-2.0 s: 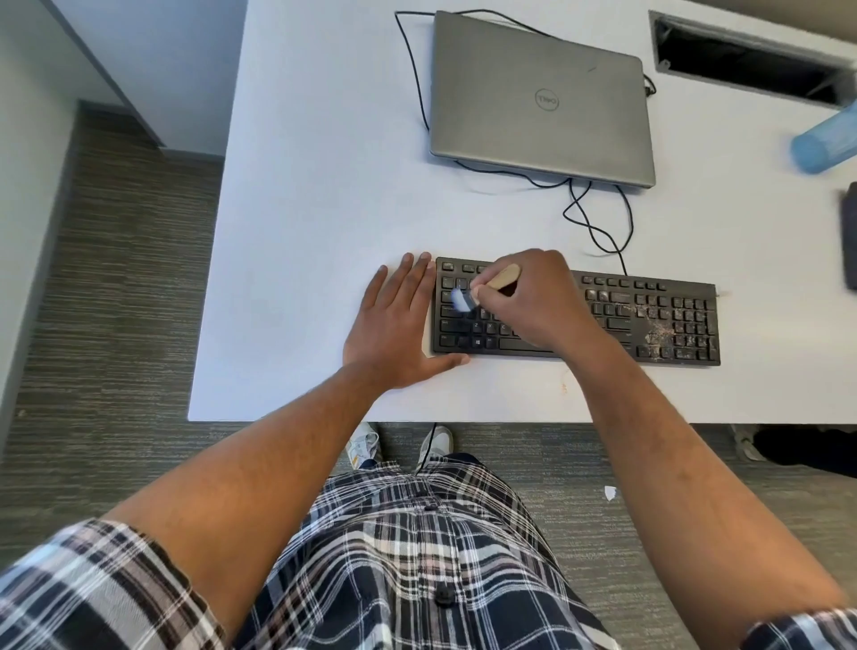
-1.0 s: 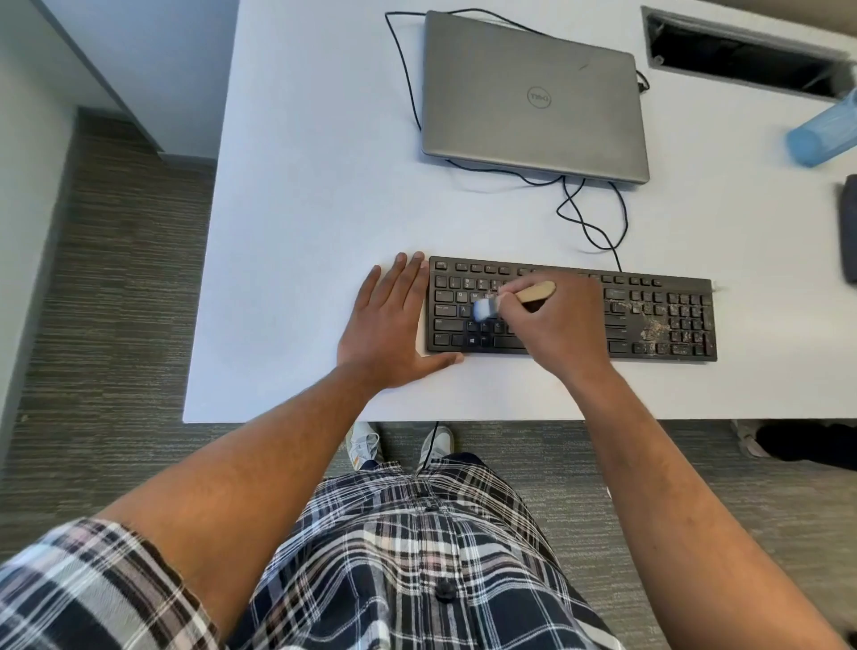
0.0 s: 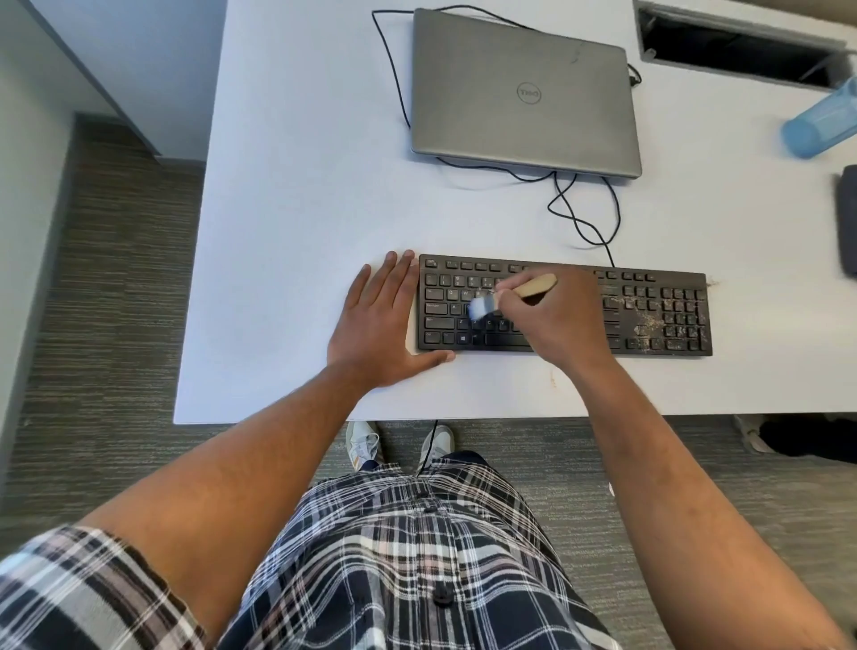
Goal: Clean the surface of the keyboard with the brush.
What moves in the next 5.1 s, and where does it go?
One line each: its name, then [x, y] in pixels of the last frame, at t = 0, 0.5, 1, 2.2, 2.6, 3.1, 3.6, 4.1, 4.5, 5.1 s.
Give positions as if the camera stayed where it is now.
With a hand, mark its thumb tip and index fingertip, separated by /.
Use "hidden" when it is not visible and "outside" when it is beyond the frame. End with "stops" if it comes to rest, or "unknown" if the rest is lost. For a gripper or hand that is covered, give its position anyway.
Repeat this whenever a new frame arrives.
small wooden-handled brush: [512, 295] [511, 305] [503, 308] [521, 306] [565, 297] [522, 290] [512, 300] [590, 285] [483, 283] [590, 285]
right hand: [503, 294]/[496, 296] [504, 299]/[499, 310] [498, 309]/[496, 320] [514, 307]/[512, 306] [558, 294]/[556, 295] [518, 298]/[509, 286] [518, 309]/[503, 305] [583, 294]/[576, 290] [480, 291]/[469, 286] [590, 294]/[577, 289]

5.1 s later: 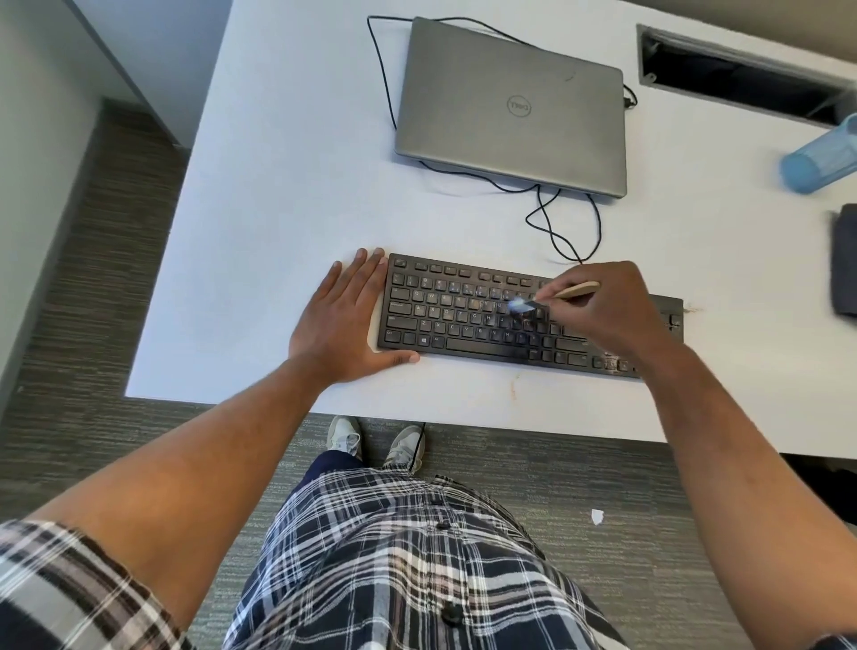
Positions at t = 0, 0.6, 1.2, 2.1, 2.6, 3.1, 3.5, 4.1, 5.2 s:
small wooden-handled brush: [552, 298] [475, 285] [476, 274] [492, 281] [491, 278] [508, 287] [504, 292] [505, 295] [537, 294]
right hand: [552, 307]/[538, 300] [468, 286]/[465, 281] [470, 270]/[464, 269] [488, 277]/[482, 285] [489, 280]/[480, 284] [504, 284]/[495, 287] [499, 288]/[492, 293] [499, 290]/[492, 297] [529, 287]/[525, 296]

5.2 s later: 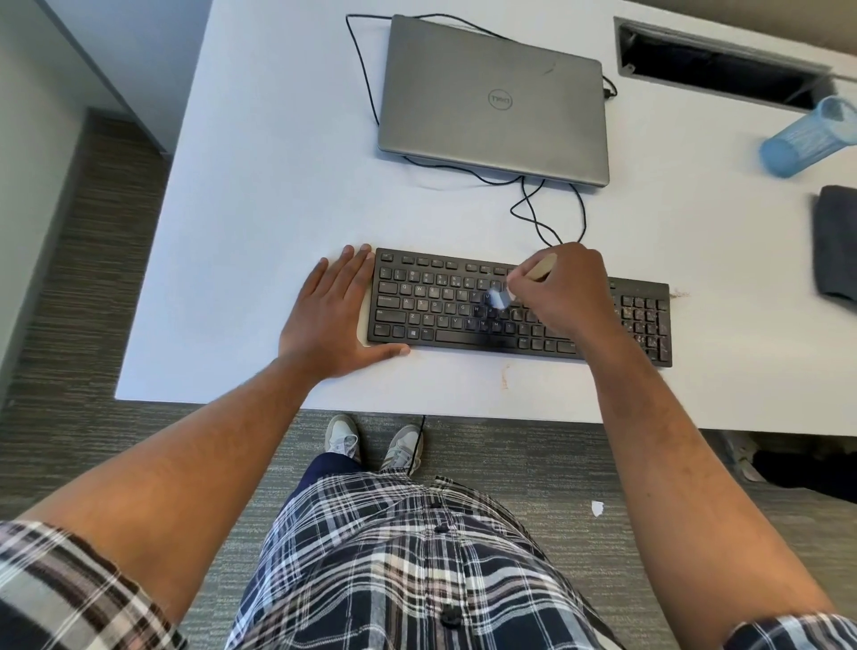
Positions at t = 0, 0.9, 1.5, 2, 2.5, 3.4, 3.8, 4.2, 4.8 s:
small wooden-handled brush: [522, 281] [425, 282] [604, 303] [504, 304] [488, 294] [557, 310] [448, 318] [559, 329] [546, 341]
right hand: [515, 276]/[511, 284] [416, 281]/[413, 277] [599, 299]/[592, 296] [499, 302]/[494, 296] [483, 293]/[479, 286] [558, 320]/[547, 320] [446, 329]/[437, 322] [560, 340]/[550, 335] [537, 339]/[533, 339]

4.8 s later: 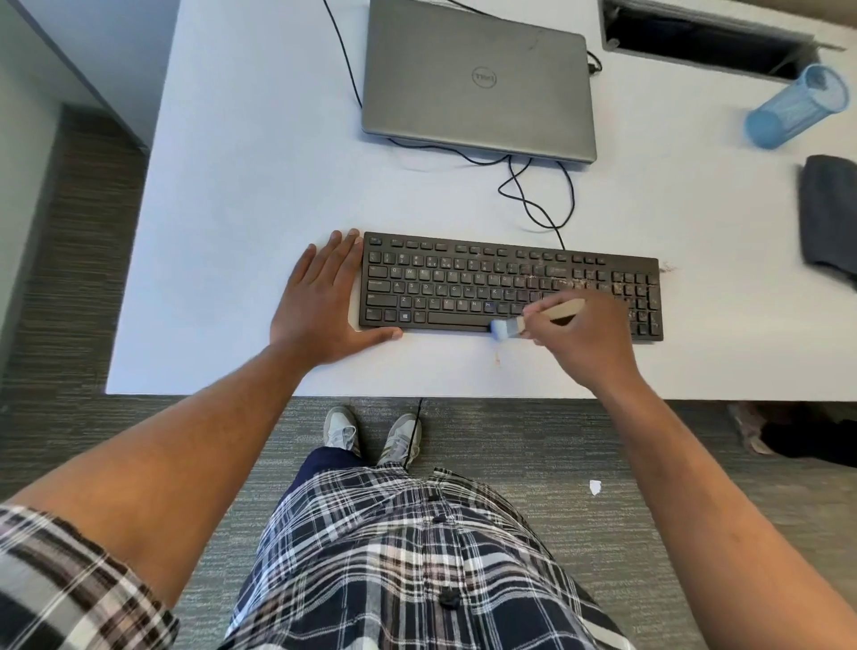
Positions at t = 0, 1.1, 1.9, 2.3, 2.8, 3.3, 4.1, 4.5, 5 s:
small wooden-handled brush: [537, 318] [546, 315] [537, 300] [478, 293] [492, 299] [492, 287] [504, 291] [516, 273] [487, 274]
right hand: [529, 316]/[524, 316] [541, 309]/[536, 306] [527, 300]/[527, 293] [466, 285]/[467, 293] [494, 305]/[482, 291] [490, 285]/[484, 283] [501, 285]/[494, 287] [509, 269]/[501, 272] [481, 268]/[476, 273]

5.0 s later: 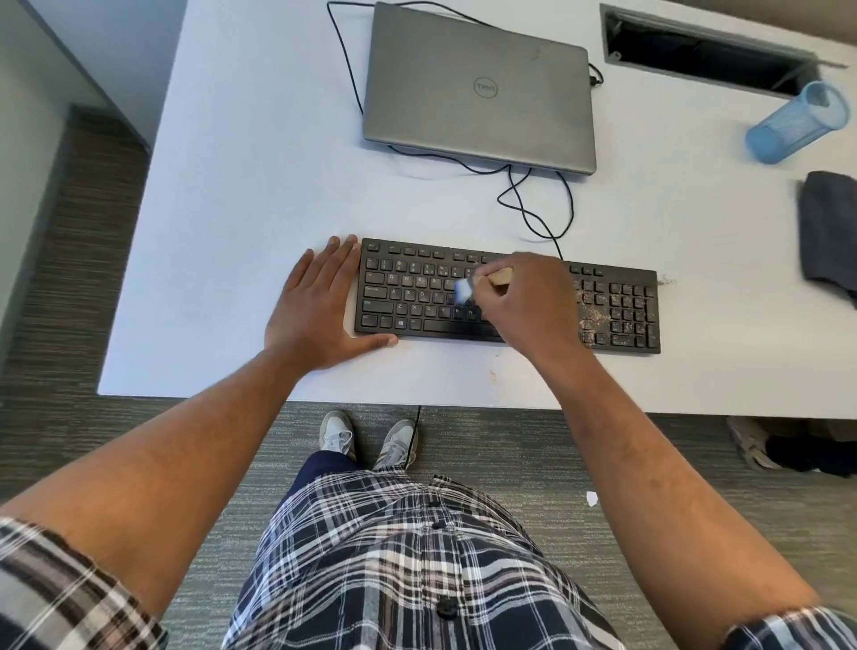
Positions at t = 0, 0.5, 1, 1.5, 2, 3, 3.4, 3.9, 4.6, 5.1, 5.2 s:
small wooden-handled brush: [483, 283] [491, 283] [488, 283] [482, 298] [478, 315] [482, 307] [490, 286] [452, 304] [535, 282] [474, 293] [497, 290]
left hand: [397, 335]/[354, 241] [398, 336]/[353, 241] [397, 335]/[353, 240] [397, 336]/[353, 241] [397, 335]/[353, 241] [396, 336]/[354, 239] [397, 335]/[353, 239] [396, 336]/[353, 241] [398, 331]/[351, 239] [421, 339]/[353, 247] [422, 337]/[354, 247]
right hand: [478, 277]/[473, 282] [487, 277]/[481, 281] [484, 277]/[477, 279] [479, 294]/[474, 288] [481, 311]/[479, 303] [478, 300]/[472, 305] [485, 283]/[480, 293] [451, 309]/[442, 301] [532, 294]/[526, 286] [476, 302]/[464, 292] [500, 298]/[487, 292]

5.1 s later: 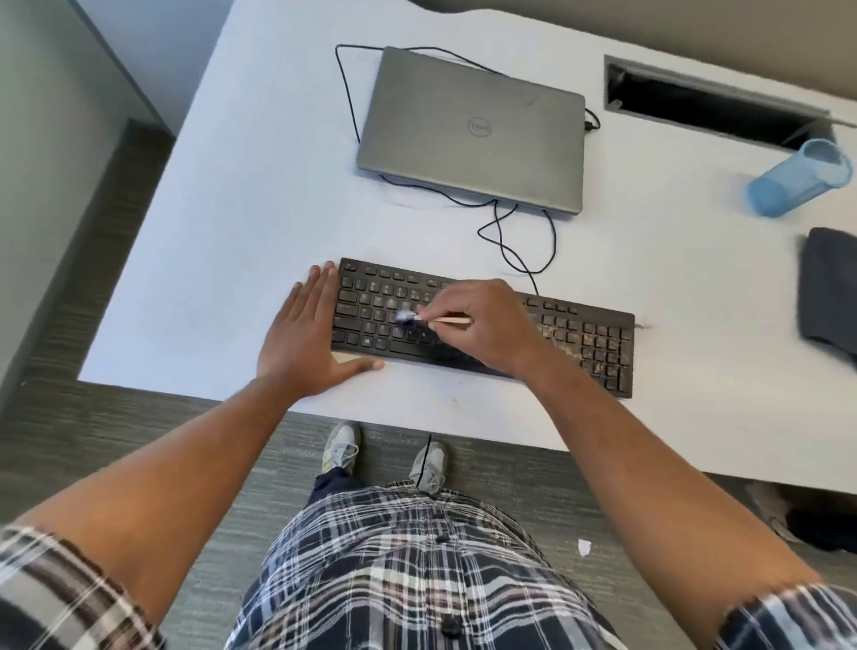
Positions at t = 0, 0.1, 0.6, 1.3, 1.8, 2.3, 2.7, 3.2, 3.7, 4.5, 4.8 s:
small wooden-handled brush: [433, 319] [456, 318] [537, 316] [535, 312] [539, 316] [494, 316] [494, 312] [504, 321] [499, 318] [497, 323] [553, 326]
right hand: [435, 327]/[423, 317] [459, 326]/[447, 319] [539, 324]/[530, 317] [529, 316]/[526, 304] [537, 317]/[531, 308] [488, 311]/[483, 311] [492, 308]/[485, 306] [501, 313]/[496, 313] [496, 311]/[491, 306] [495, 316]/[493, 315] [554, 317]/[547, 322]

